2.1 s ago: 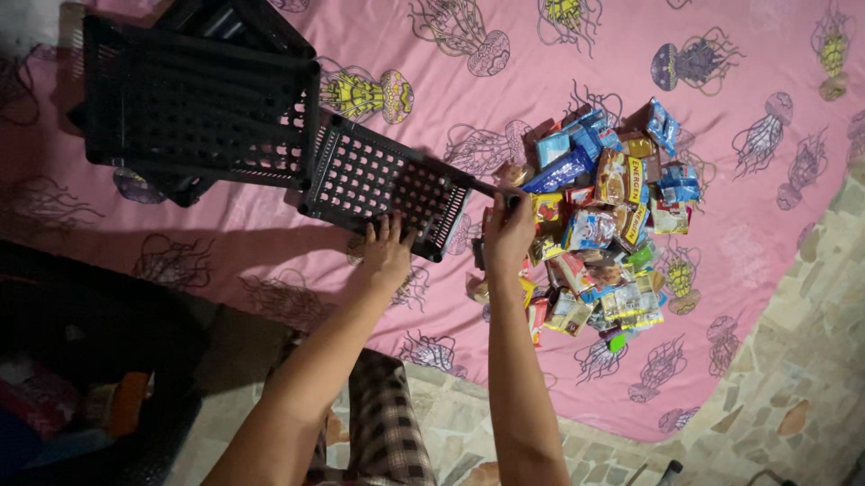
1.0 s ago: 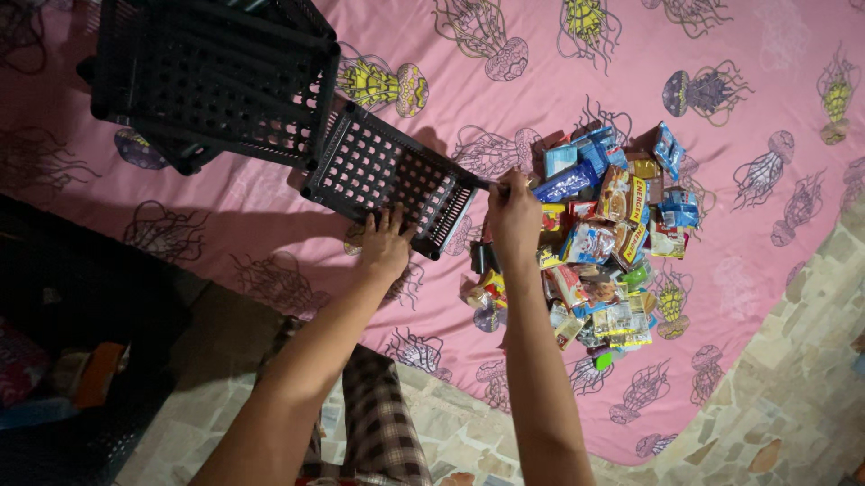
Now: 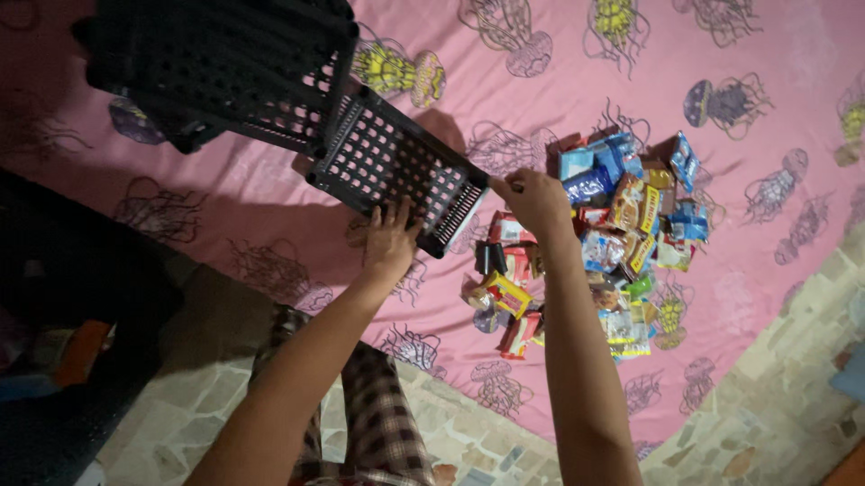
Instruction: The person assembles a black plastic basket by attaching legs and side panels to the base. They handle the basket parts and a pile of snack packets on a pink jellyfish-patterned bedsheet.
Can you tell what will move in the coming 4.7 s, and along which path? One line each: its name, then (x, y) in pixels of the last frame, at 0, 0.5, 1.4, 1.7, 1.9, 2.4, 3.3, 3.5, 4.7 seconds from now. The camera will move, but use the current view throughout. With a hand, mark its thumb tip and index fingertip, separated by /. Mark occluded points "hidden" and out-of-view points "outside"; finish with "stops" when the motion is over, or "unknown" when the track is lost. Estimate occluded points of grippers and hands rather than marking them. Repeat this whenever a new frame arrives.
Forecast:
black perforated base basket: (399, 171) (389, 169) (362, 257) (356, 270) (352, 270) (345, 273) (359, 270) (371, 275) (376, 258)
black plastic leg tube: (492, 182) (490, 190) (465, 247) (450, 269) (445, 269) (436, 277) (454, 278) (457, 274) (458, 230)
left hand: (415, 240)/(419, 218) (399, 236)/(380, 198) (431, 228)/(427, 222) (429, 253)/(435, 237) (428, 254)/(446, 229) (418, 254)/(441, 237) (380, 257)/(387, 221) (355, 256)/(358, 223) (305, 100)/(315, 77)
right hand: (497, 179)/(510, 185) (506, 192)/(504, 195) (472, 272)/(484, 269) (462, 287)/(461, 300) (458, 288)/(461, 300) (455, 293)/(445, 314) (470, 267)/(458, 274) (475, 261)/(459, 266) (392, 170)/(388, 172)

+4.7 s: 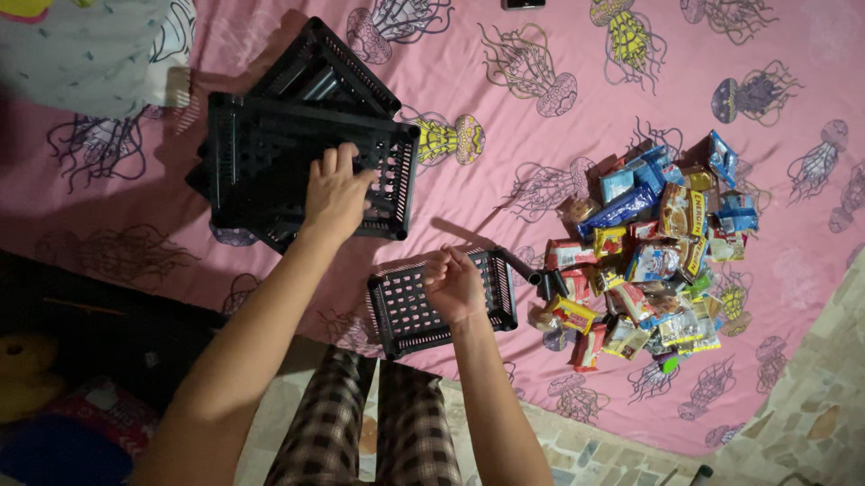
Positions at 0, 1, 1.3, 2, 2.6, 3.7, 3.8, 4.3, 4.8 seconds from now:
black perforated base basket: (441, 300) (441, 300) (441, 300) (433, 316) (438, 333) (468, 326) stops
black plastic leg tube: (518, 265) (518, 265) (518, 265) (498, 277) (498, 293) (519, 286) (518, 283) (516, 290) (524, 283)
black plastic leg tube: (345, 159) (489, 355) (539, 374) (555, 381) (540, 382) (561, 334) (562, 333) (562, 328) (548, 316)
left hand: (366, 204)/(371, 182) (483, 346)/(475, 336) (521, 376)/(513, 347) (445, 297)/(445, 281) (453, 307)/(452, 290) (484, 296)/(490, 265) (481, 290)/(485, 266) stops
right hand: (451, 248)/(450, 253) (494, 369)/(489, 353) (527, 391)/(537, 376) (535, 372)/(546, 369) (530, 374)/(535, 369) (555, 344)/(562, 333) (555, 343)/(564, 330) (554, 338)/(559, 323) (546, 324)/(558, 324)

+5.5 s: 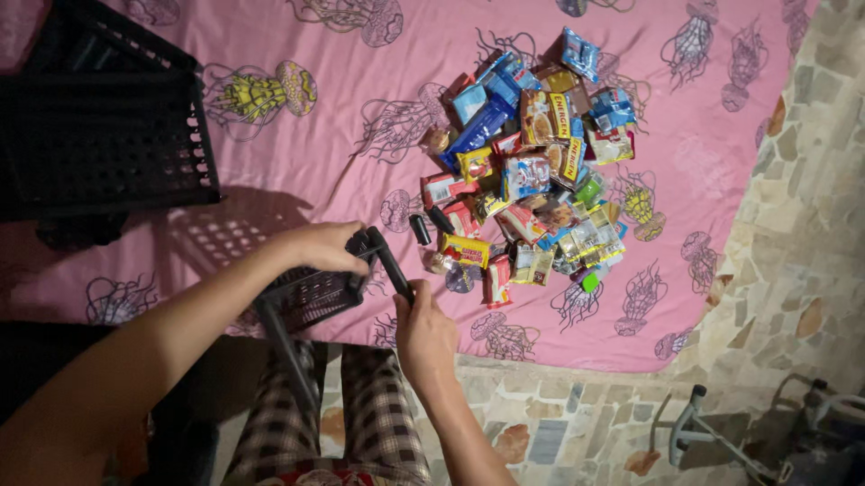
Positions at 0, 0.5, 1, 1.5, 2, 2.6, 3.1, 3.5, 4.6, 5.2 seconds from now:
black perforated base basket: (314, 286) (323, 299) (315, 283) (294, 265) (321, 255) (330, 219) (329, 209) (329, 209) (343, 248) (348, 251)
black plastic leg tube: (286, 354) (332, 397) (299, 411) (264, 387) (260, 339) (280, 302) (263, 286) (263, 286) (316, 337) (343, 332)
black plastic leg tube: (392, 267) (399, 263) (391, 256) (374, 267) (286, 285) (282, 239) (287, 231) (287, 231) hidden (286, 361)
black plastic leg tube: hidden hidden hidden hidden hidden (140, 121) (164, 123) (393, 164) (395, 194) (388, 224)
left hand: (364, 273)/(365, 246) (368, 264)/(364, 233) (366, 268)/(368, 226) (345, 239)/(347, 208) (296, 259)/(302, 252) (295, 241)/(294, 226) (267, 213)/(275, 202) (232, 238)/(232, 205) (361, 213)/(367, 182) (373, 201)/(387, 195)
right hand: (398, 295)/(411, 289) (409, 282)/(425, 287) (410, 275)/(416, 302) (391, 249)/(381, 288) (374, 181)/(358, 187) (160, 130)/(146, 118) (150, 142)/(157, 128) (395, 173)/(409, 171) (406, 213)/(419, 207) (403, 257)/(413, 240)

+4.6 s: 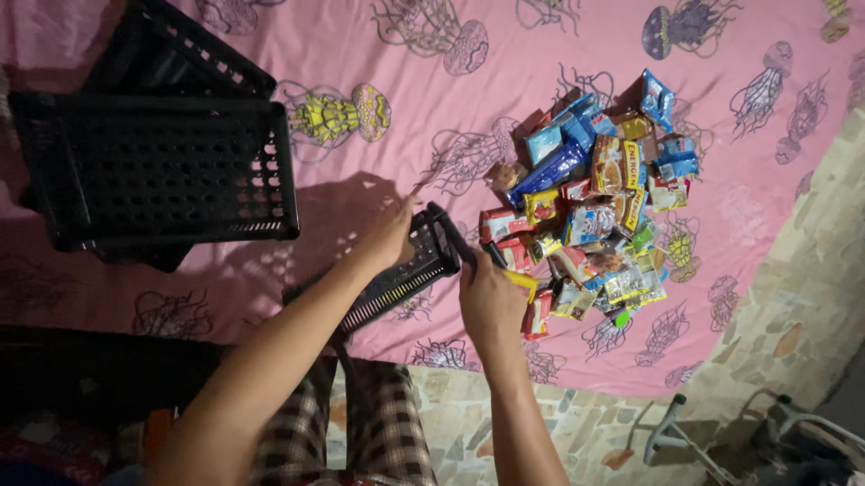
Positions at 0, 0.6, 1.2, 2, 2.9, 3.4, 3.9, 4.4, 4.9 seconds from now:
black perforated base basket: (385, 277) (400, 292) (383, 312) (377, 311) (368, 294) (368, 294) (368, 294) (368, 294) (371, 283)
black plastic leg tube: (346, 362) (385, 372) (381, 380) (391, 383) (327, 386) (327, 386) (327, 386) (327, 386) (312, 369)
black plastic leg tube: hidden (326, 398) (335, 423) (340, 417) (276, 323) (276, 323) (276, 323) (276, 323) (288, 279)
black plastic leg tube: (457, 240) (453, 279) (451, 304) (429, 281) (432, 243) (428, 247) (428, 247) (428, 247) (465, 253)
black plastic leg tube: (186, 123) (186, 123) (186, 123) (186, 123) (186, 123) (243, 169) (422, 335) (464, 319) (452, 313)
left hand: (404, 238)/(413, 205) (429, 239)/(443, 234) (423, 260)/(437, 255) (406, 255)/(421, 246) (207, 144)/(207, 117) (253, 180)/(247, 157) (426, 375)/(433, 380) (411, 323)/(417, 334) (410, 293)/(410, 296)
right hand: (468, 264)/(479, 256) (468, 318)/(478, 300) (464, 326)/(468, 319) (447, 300)/(453, 310) (463, 241)/(464, 230) (350, 230)/(344, 215) (421, 299)/(395, 293) (462, 336)/(469, 321) (457, 328)/(459, 321)

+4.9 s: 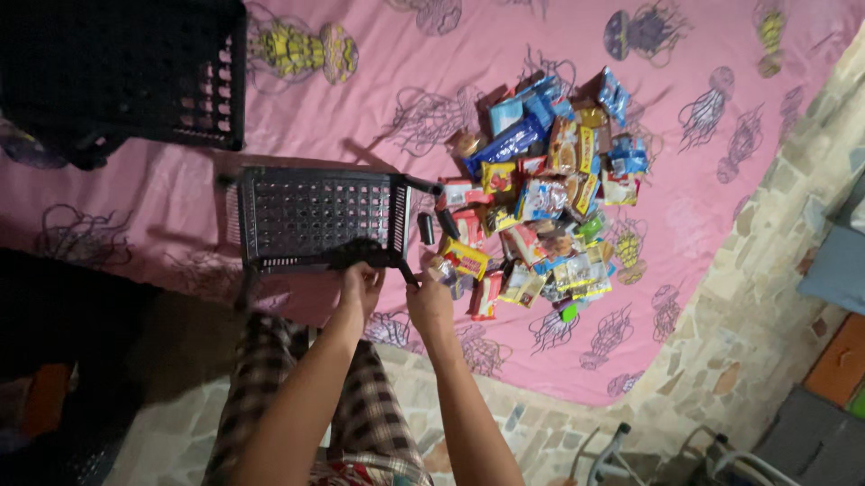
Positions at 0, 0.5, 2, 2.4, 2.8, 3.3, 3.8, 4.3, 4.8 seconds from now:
black perforated base basket: (324, 219) (358, 205) (412, 157) (382, 144) (361, 115) (369, 105) stops
black perforated basket tray: (115, 65) (115, 65) (115, 65) (115, 65) (115, 65) (115, 65) (115, 65) (115, 65) outside
black plastic leg tube: (247, 289) (251, 309) (288, 222) (273, 131) (248, 129) (261, 108) stops
black plastic leg tube: (231, 180) (261, 200) (292, 84) (343, 23) (293, 5) outside stops
black plastic leg tube: (422, 185) (494, 243) (534, 195) (497, 161) (476, 106) (448, 106) stops
black plastic leg tube: (408, 274) (433, 277) (472, 295) (430, 248) (427, 205) (389, 183) stops
left hand: (367, 254)/(367, 257) (400, 236)/(400, 233) (449, 222)/(459, 231) (406, 206)/(406, 203) (389, 185)/(393, 185) (210, 172)/(216, 171) (18, 82)/(4, 82) (29, 0)/outside (67, 1)/outside
right hand: (411, 284)/(415, 279) (433, 289)/(441, 273) (471, 263)/(461, 266) (435, 233)/(412, 233) (436, 188)/(410, 188) (402, 202)/(391, 190) outside outside outside

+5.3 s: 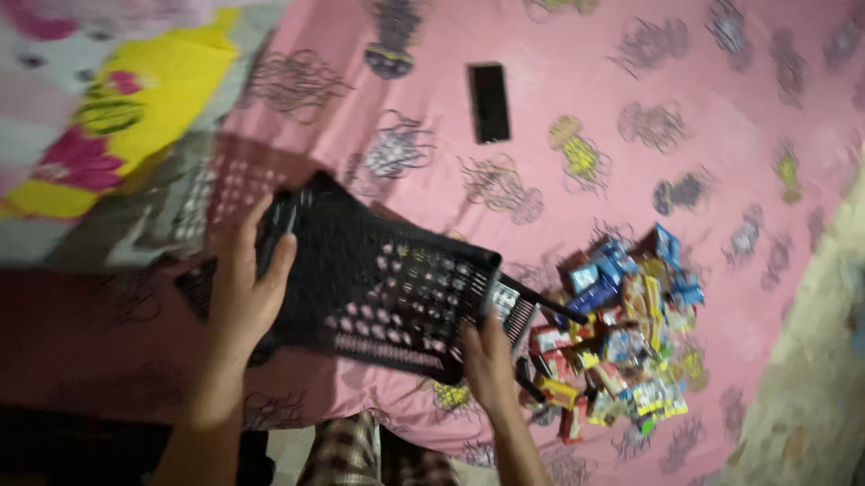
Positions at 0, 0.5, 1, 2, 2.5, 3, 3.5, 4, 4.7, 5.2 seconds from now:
black perforated base basket: (503, 313) (503, 313) (503, 313) (503, 313) (503, 313) (508, 334) (502, 330) (490, 332) (491, 328) (555, 342)
black perforated basket tray: (383, 290) (536, 349) (527, 348) (565, 375) (567, 366) (607, 406) (530, 329) (532, 321) (538, 310) (616, 378)
black plastic leg tube: (554, 305) (554, 305) (554, 305) (554, 305) (554, 305) (560, 289) (550, 291) (542, 294) (542, 298) hidden
black plastic leg tube: (530, 385) hidden hidden hidden hidden (523, 362) (509, 373) (504, 382) (544, 414) (579, 442)
left hand: (291, 238)/(270, 199) (506, 312)/(514, 268) (484, 324)/(485, 282) (632, 394)/(634, 359) (615, 370)/(622, 343) (637, 357)/(644, 326) (571, 302)/(574, 271) (570, 307)/(574, 277) (572, 309)/(580, 280) (640, 355)/(654, 321)
right hand: (469, 323)/(470, 297) (593, 382)/(594, 371) (590, 374)/(593, 367) (604, 416)/(631, 394) (580, 398)/(576, 378) (559, 306)/(582, 283) (559, 301)/(561, 285) (552, 303)/(557, 287) (554, 305)/(554, 288) (613, 348)/(616, 329)

